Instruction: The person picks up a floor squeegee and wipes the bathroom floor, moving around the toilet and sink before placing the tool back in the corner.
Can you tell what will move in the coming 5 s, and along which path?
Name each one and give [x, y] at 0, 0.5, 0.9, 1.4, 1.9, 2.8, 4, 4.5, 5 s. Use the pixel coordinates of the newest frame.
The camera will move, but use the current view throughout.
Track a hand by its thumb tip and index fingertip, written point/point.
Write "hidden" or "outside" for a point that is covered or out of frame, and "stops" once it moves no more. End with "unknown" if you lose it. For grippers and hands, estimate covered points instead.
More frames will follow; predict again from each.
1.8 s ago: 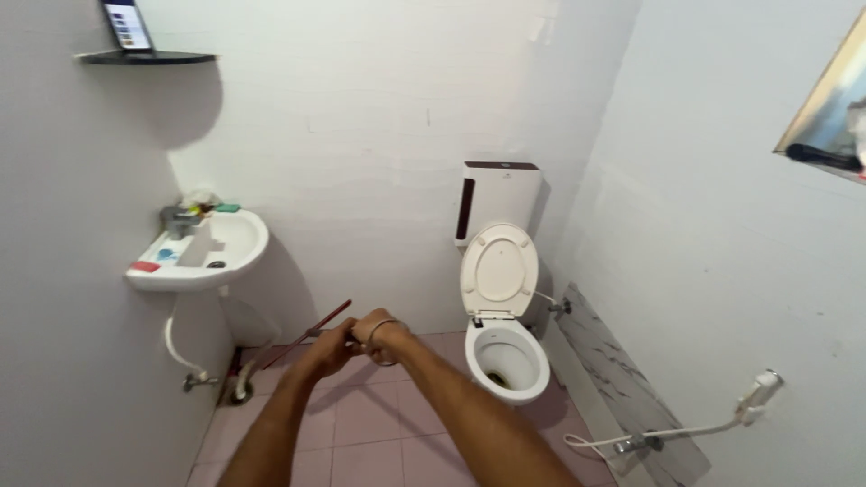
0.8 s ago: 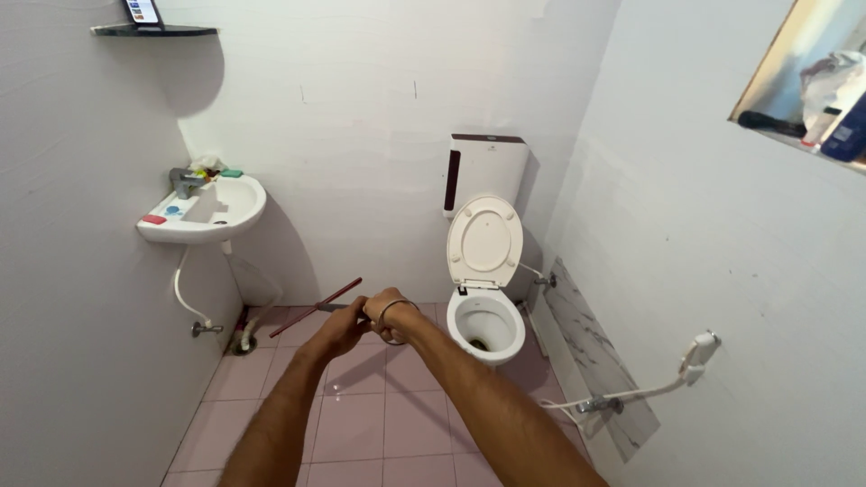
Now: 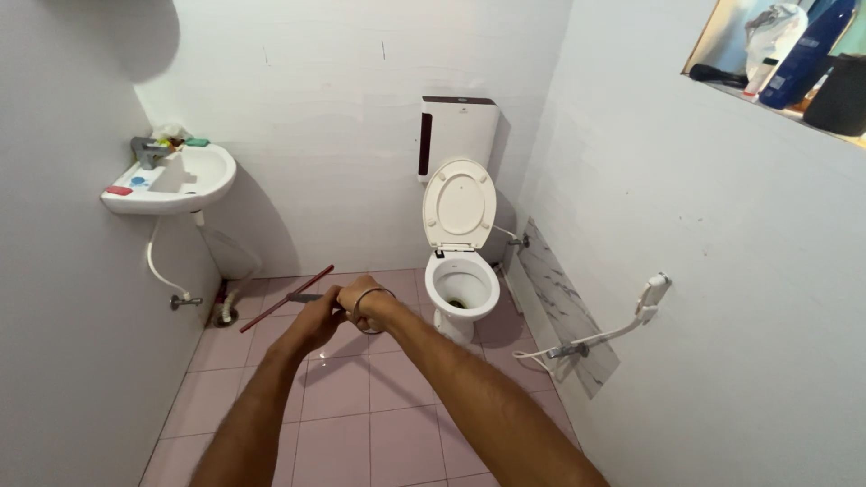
floor squeegee with red blade and black handle: [303, 298] [346, 295] [377, 298] [379, 317] [381, 325] [438, 348] [444, 375] [466, 376] [475, 379]
left hand: [349, 312]/[344, 297] [389, 310]/[384, 293] [419, 311]/[411, 297] [421, 331]/[414, 318] [423, 338]/[416, 323] [475, 365]/[467, 355] [480, 407]/[478, 395] [503, 413]/[502, 398] [511, 428]/[511, 410]
right hand: [345, 296]/[346, 305] [389, 295]/[391, 306] [420, 297]/[423, 307] [424, 315]/[427, 328] [425, 323]/[425, 334] [473, 359]/[479, 365] [481, 398]/[481, 400] [508, 400]/[501, 395] [523, 407]/[516, 403]

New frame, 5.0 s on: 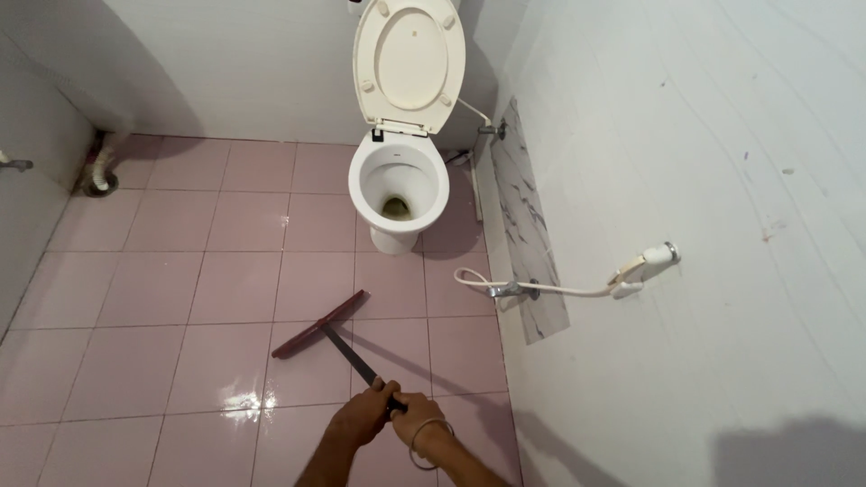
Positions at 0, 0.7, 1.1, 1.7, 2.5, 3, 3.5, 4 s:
floor squeegee with red blade and black handle: [346, 352] [314, 299] [273, 258] [234, 195] [179, 115] [155, 84] [140, 72] [142, 67]
left hand: [387, 418]/[393, 393] [354, 360]/[356, 341] [311, 314]/[315, 297] [278, 248]/[280, 234] [229, 156]/[230, 145] [198, 120]/[201, 111] [180, 106]/[184, 102] [182, 97]/[186, 88]
right hand: [396, 411]/[395, 395] [355, 346]/[358, 337] [310, 303]/[317, 294] [270, 227]/[279, 224] [217, 131]/[226, 134] [188, 94]/[197, 98] [172, 83]/[170, 86] [172, 64]/[174, 72]

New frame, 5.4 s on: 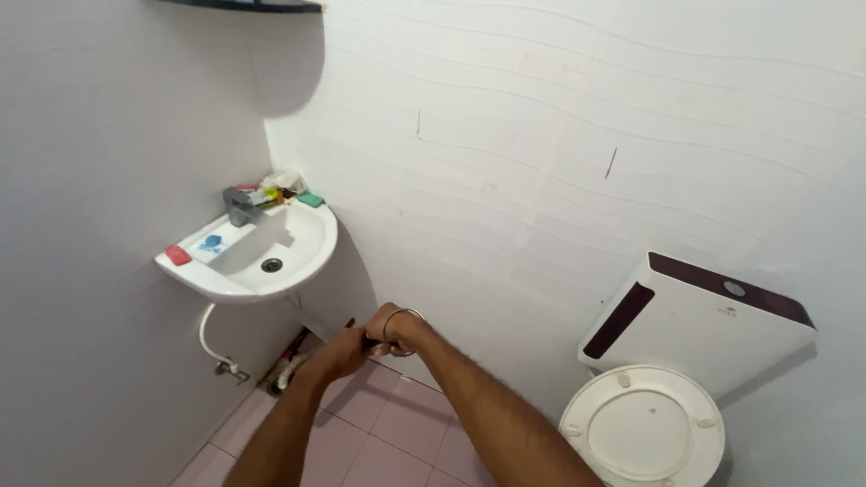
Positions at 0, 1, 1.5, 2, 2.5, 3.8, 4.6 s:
floor squeegee with red blade and black handle: [363, 341] [366, 369] [401, 381] [368, 440] [367, 465] outside outside
left hand: [375, 345]/[373, 345] [379, 371]/[373, 373] [424, 391]/[410, 383] [428, 427]/[427, 405] [428, 475]/[419, 460] outside outside
right hand: [370, 332]/[374, 341] [374, 360]/[379, 372] [410, 374]/[411, 383] [435, 416]/[434, 425] [424, 464]/[419, 469] outside outside

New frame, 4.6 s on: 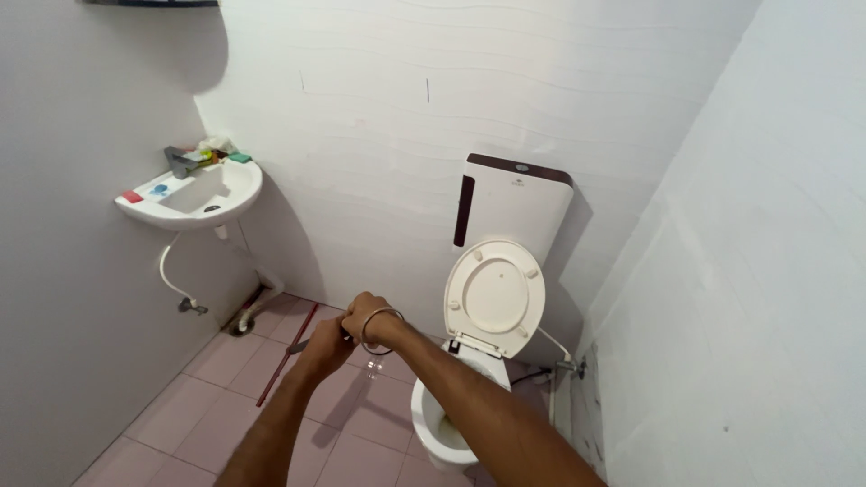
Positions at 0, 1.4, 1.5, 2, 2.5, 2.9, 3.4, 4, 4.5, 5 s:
floor squeegee with red blade and black handle: [298, 348] [379, 402] [384, 403] [400, 435] [410, 433] [435, 448] [431, 447] [412, 411] [395, 359] [394, 320]
left hand: [359, 333]/[356, 322] [424, 396]/[424, 382] [428, 405]/[428, 388] [434, 454]/[433, 439] [436, 472]/[441, 455] outside/[463, 482] outside/[460, 481] [433, 457]/[437, 444] [416, 395]/[421, 387] [423, 347]/[425, 341]
right hand: [352, 320]/[346, 324] [424, 386]/[427, 391] [426, 394]/[431, 397] [436, 442]/[443, 446] [440, 458]/[437, 459] [458, 482]/[456, 484] [460, 482]/[458, 484] [431, 440]/[431, 442] [413, 380]/[415, 384] [425, 336]/[425, 339]

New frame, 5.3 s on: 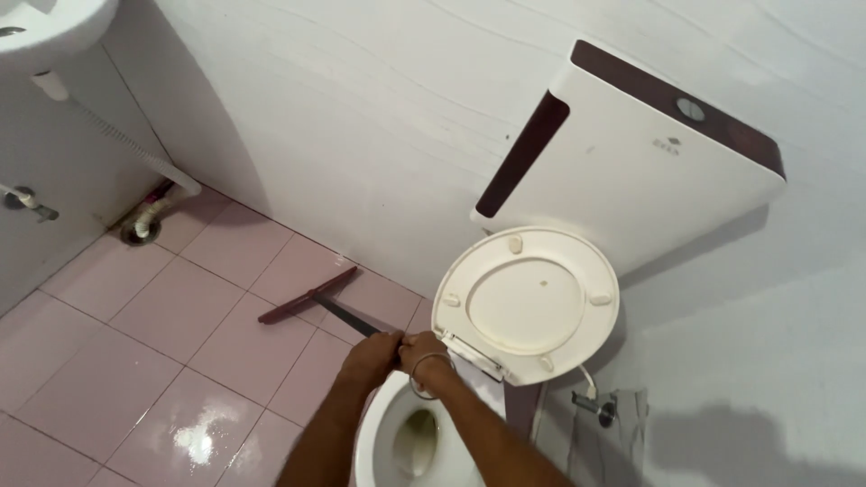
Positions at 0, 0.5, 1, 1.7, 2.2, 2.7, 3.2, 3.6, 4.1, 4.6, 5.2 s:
floor squeegee with red blade and black handle: [344, 314] [304, 249] [215, 204] [189, 186] [144, 150] [124, 106] outside outside outside hidden hidden
left hand: [398, 361]/[399, 345] [366, 284]/[363, 274] [269, 235]/[273, 227] [235, 220]/[240, 213] [207, 184]/[211, 177] [138, 127]/[143, 134] outside outside unknown
right hand: [401, 346]/[400, 354] [369, 273]/[367, 274] [262, 226]/[268, 226] [236, 205]/[239, 209] [193, 153]/[195, 170] [102, 61]/[104, 89] outside/[50, 23] outside outside unknown

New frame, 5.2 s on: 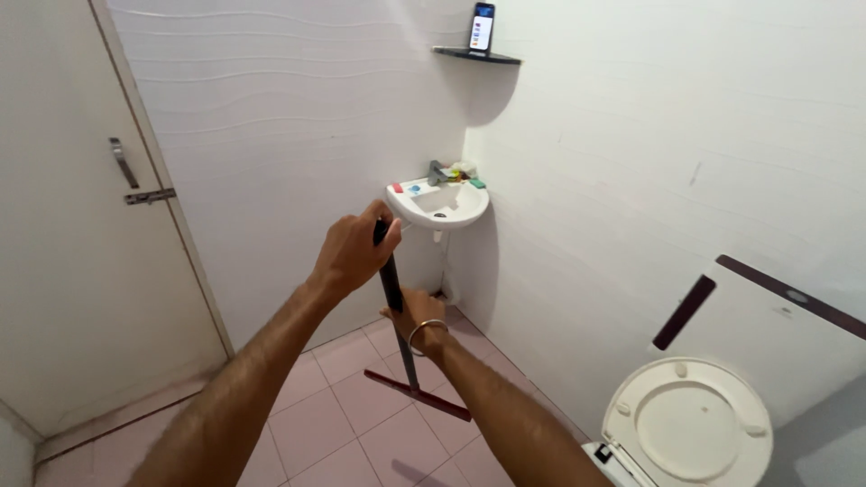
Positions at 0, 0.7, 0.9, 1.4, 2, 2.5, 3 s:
floor squeegee with red blade and black handle: [405, 348] [386, 445] [365, 458] [254, 458] outside outside [317, 440]
left hand: [398, 225]/[387, 227] [387, 330]/[370, 330] [367, 350]/[350, 347] [245, 414]/[223, 415] outside outside outside
right hand: [380, 309]/[396, 307] [364, 396]/[382, 389] [347, 412]/[365, 404] [262, 450]/[268, 431] outside outside [308, 466]/[304, 471]

